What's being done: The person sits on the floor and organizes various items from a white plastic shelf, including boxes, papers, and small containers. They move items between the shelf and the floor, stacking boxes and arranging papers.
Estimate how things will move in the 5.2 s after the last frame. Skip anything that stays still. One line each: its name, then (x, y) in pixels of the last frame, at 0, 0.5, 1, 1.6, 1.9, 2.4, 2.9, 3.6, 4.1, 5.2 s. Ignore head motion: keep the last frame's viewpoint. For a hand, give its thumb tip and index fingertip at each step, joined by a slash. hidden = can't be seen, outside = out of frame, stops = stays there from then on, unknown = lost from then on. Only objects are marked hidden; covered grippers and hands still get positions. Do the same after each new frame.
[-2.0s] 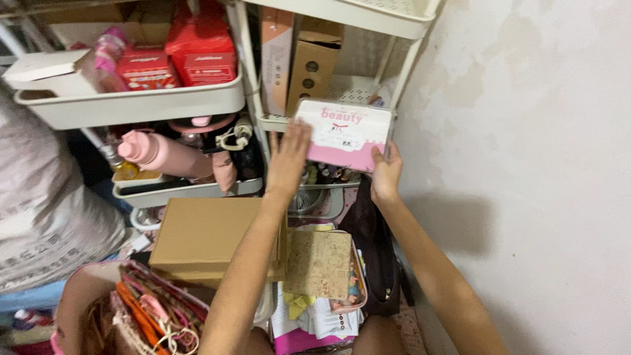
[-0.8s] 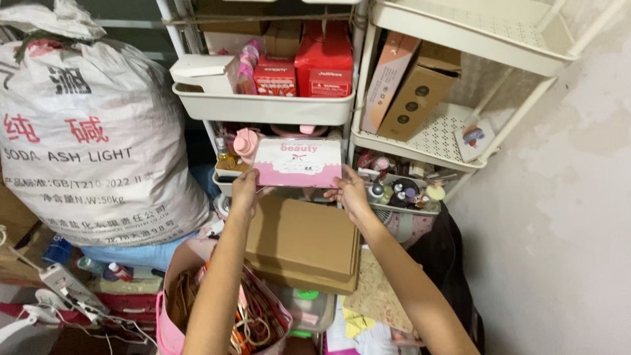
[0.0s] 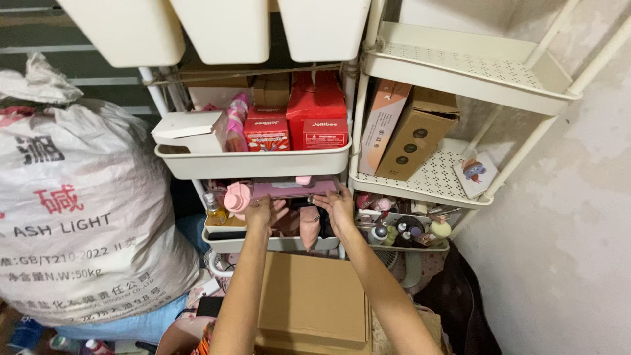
pink and white beauty case: (294, 187) (279, 180) stops
small white box with cartoon picture: (475, 172) (475, 172) (475, 172) (469, 152) (469, 160) (453, 150) (427, 176) (385, 214) (333, 221) (290, 209)
left hand: (267, 195)/(270, 196) (308, 204)/(306, 197) (407, 177)/(409, 172) (429, 168)/(439, 179) (434, 166)/(441, 176) (426, 170)/(438, 178) (413, 183)/(415, 183) (369, 214)/(365, 211) (319, 229)/(318, 222) (275, 226)/(273, 224)
right hand: (329, 191)/(333, 181) (343, 200)/(341, 191) (448, 177)/(448, 173) (457, 170)/(464, 153) (462, 181)/(471, 160) (450, 171)/(451, 158) (445, 193)/(458, 173) (403, 225)/(401, 221) (351, 231)/(349, 225) (302, 219)/(301, 213)

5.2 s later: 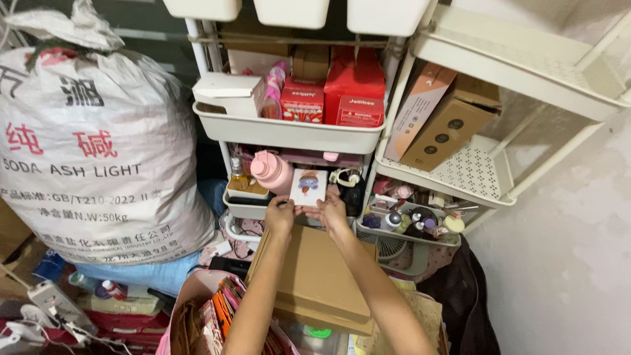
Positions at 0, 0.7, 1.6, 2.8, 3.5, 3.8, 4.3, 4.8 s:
small white box with cartoon picture: (309, 186) (315, 179) (314, 175) (314, 173) (324, 173) stops
left hand: (291, 201)/(290, 198) (308, 195)/(302, 186) (311, 185)/(320, 187) (310, 188)/(315, 190) (320, 183)/(325, 183) (362, 194)/(339, 174) (464, 159)/(467, 103) (471, 119)/(454, 83)
right hand: (319, 198)/(318, 192) (321, 190)/(324, 183) (325, 191)/(330, 184) (323, 188)/(325, 172) (337, 194)/(332, 185) (391, 183)/(393, 172) (453, 179)/(491, 138) (455, 182)/(492, 146)

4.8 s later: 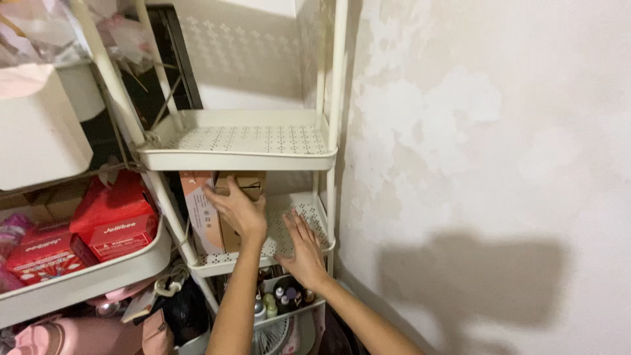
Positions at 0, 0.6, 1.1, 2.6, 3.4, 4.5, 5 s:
brown cardboard hair dryer box: (243, 205) (249, 204) (251, 210) outside outside outside outside
left hand: (262, 196)/(228, 176) (269, 219)/(238, 196) (269, 250)/(233, 224) outside outside outside outside
right hand: (275, 256)/(286, 213) (278, 253)/(291, 212) (289, 243)/(290, 201) outside/(224, 318) outside/(190, 345) (209, 344)/(207, 336) (209, 352)/(215, 325)

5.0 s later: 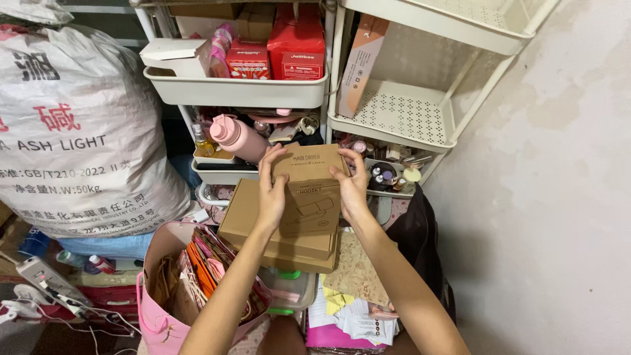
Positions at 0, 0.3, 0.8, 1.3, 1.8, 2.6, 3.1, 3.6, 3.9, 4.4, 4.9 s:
brown cardboard hair dryer box: (310, 189) (310, 189) (311, 189) (310, 190) (308, 193) (298, 195) (331, 187) (375, 233) (369, 257) (354, 262) (350, 264)
left hand: (284, 177)/(286, 153) (278, 177)/(287, 156) (278, 180)/(290, 162) (279, 181)/(293, 165) (280, 184)/(292, 164) (305, 217)/(271, 178) (337, 224)/(316, 187) (379, 244)/(364, 231) (366, 261)/(355, 235) (374, 291)/(361, 253) (370, 294)/(356, 250)
right hand: (330, 168)/(339, 151) (332, 167)/(343, 150) (334, 170)/(350, 150) (319, 176)/(338, 134) (313, 203)/(313, 146) (315, 207)/(317, 154) (353, 217)/(362, 154) (411, 240)/(427, 211) (400, 251)/(403, 242) (378, 248)/(388, 245) (374, 256)/(379, 250)

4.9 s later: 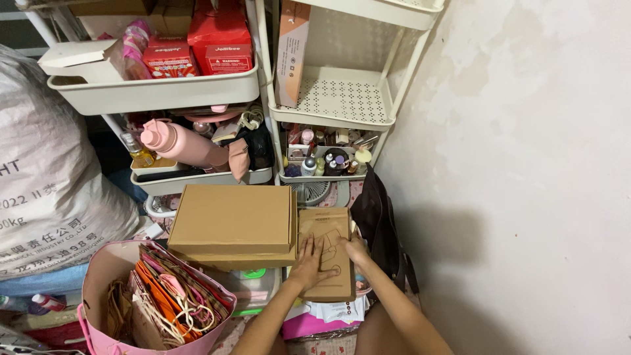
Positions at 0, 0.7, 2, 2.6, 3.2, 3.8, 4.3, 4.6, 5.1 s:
long peach and white box: (291, 54) (291, 54) (290, 36) (294, 41) (296, 42) (322, 68) (327, 83) (340, 112) (356, 153)
left hand: (338, 276)/(319, 237) (307, 155)/(287, 120) (306, 56)/(267, 19) (302, 68)/(279, 42) (306, 72)/(283, 47) (320, 85)/(327, 61) (314, 108)/(324, 86) (320, 132)/(336, 113) (335, 169)/(348, 143)
right hand: (339, 239)/(344, 233) (330, 152)/(337, 134) (310, 88)/(320, 63) (325, 89)/(332, 70) (333, 66)/(337, 57) (369, 63)/(376, 68) (371, 93)/(389, 84) (384, 124)/(407, 121) (402, 154)/(425, 150)

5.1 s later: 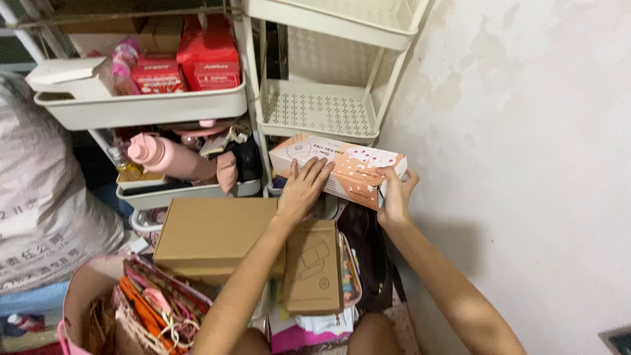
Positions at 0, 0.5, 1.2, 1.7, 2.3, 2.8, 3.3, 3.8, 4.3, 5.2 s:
long peach and white box: (338, 170) (371, 197) (364, 228) (355, 234) (354, 236) (351, 231) (354, 232) (350, 230) (355, 233) (358, 237)
left hand: (318, 185)/(330, 160) (331, 218)/(344, 186) (361, 228)/(357, 208) (365, 259)/(352, 225) (356, 291)/(356, 256) (349, 284)/(353, 247) (351, 293)/(355, 251) (356, 295)/(349, 248) (366, 297)/(363, 252) (345, 291)/(358, 262)
right hand: (381, 171)/(404, 166) (390, 207)/(425, 181) (366, 243)/(396, 217) (357, 266)/(376, 244) (366, 273)/(372, 253) (353, 281)/(364, 256) (351, 283)/(365, 254) (353, 282)/(361, 250) (366, 281)/(371, 251) (366, 269)/(386, 242)

